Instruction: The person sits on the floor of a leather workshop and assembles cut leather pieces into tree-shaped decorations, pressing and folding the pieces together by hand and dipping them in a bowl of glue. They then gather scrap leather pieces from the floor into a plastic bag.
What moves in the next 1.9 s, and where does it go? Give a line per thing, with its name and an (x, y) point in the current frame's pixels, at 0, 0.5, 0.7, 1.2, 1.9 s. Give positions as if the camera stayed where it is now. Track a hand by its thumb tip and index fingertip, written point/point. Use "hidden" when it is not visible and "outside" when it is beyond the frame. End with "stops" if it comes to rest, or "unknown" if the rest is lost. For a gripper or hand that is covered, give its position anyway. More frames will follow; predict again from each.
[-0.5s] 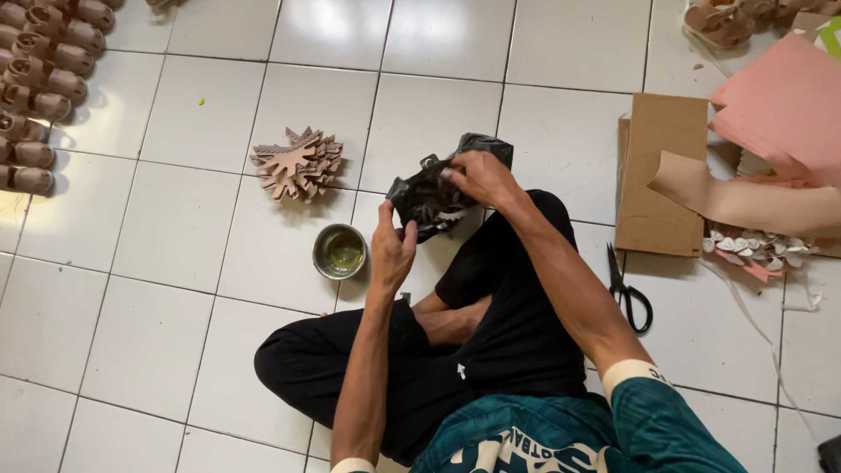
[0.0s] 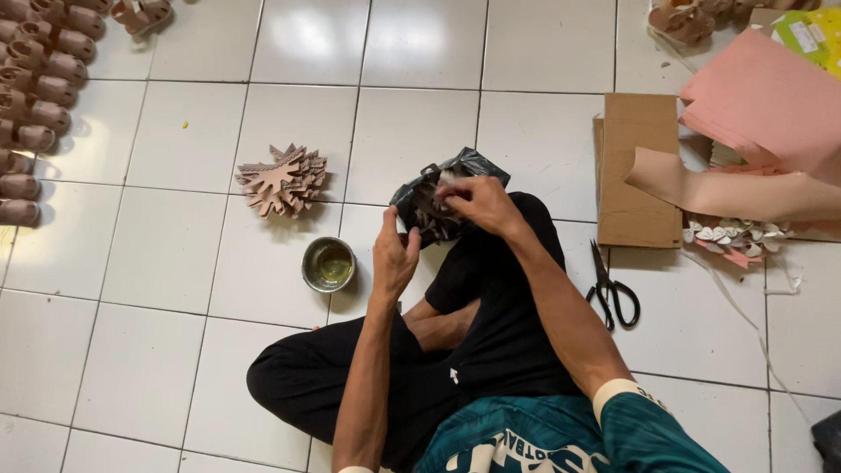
thin clear plastic strip: (447, 181) (460, 221) (556, 244) (790, 301) (560, 218)
right hand: (449, 206)/(443, 199) (480, 232)/(478, 221) (659, 254)/(658, 243) outside (572, 218)/(574, 201)

